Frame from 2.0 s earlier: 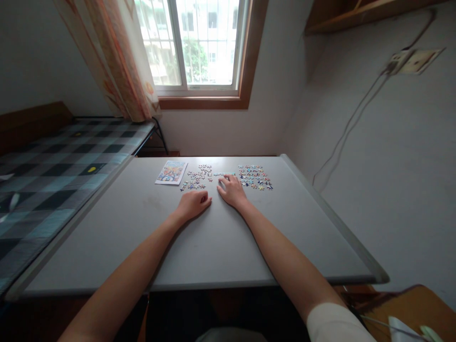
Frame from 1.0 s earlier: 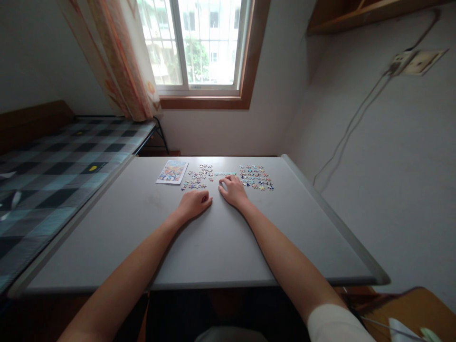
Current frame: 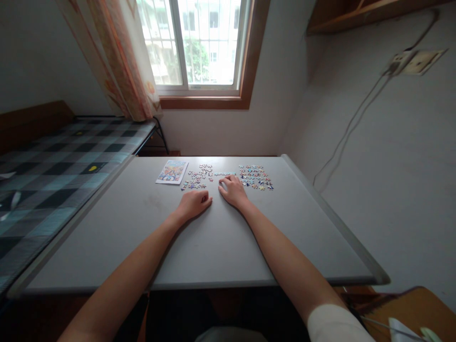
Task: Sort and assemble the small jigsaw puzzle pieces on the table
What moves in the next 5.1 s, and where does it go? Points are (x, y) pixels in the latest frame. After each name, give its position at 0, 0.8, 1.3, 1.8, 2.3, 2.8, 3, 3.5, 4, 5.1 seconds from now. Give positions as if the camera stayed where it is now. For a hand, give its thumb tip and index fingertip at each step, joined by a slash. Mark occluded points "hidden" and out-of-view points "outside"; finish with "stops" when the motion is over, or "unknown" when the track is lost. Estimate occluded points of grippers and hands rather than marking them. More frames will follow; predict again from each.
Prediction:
left hand: (211, 199)/(205, 203) (211, 199)/(205, 203) (211, 199)/(205, 203) (211, 198)/(205, 203) (211, 199)/(205, 203) (211, 198)/(205, 203) (211, 199)/(205, 203) (211, 199)/(205, 203) (212, 199)/(206, 203) (195, 178)/(191, 177)

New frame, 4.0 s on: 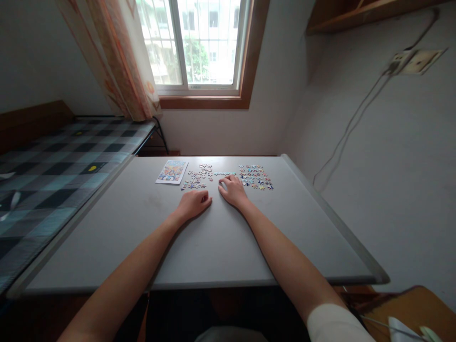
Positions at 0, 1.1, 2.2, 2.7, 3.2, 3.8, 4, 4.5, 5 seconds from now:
small blue jigsaw piece: hidden (193, 176) (217, 177) (220, 178) (216, 174) stops
left hand: (211, 199)/(205, 203) (194, 178)/(191, 177) (221, 176)/(217, 178) (213, 181)/(213, 181) (215, 186)/(216, 187) (216, 188)/(217, 189) (216, 188)/(217, 189) (216, 188)/(217, 190) (213, 187)/(210, 191)

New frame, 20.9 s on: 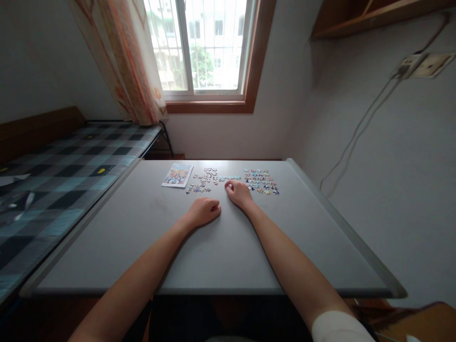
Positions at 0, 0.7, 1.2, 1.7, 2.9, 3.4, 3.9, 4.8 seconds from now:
small pale jigsaw piece: hidden hidden hidden hidden (198, 185) (199, 187) (203, 189) (213, 189)
left hand: (219, 207)/(213, 214) (220, 207)/(213, 214) (219, 207)/(213, 214) (220, 207)/(213, 214) (203, 191)/(200, 185) (203, 192)/(200, 191) (205, 193)/(203, 192) (214, 193)/(211, 188)
right hand: (229, 187)/(225, 187) (229, 187)/(225, 187) (229, 187)/(225, 187) (228, 187)/(225, 187) (229, 187)/(225, 187) (229, 188)/(225, 187) (229, 187)/(225, 187) (215, 190)/(214, 193)

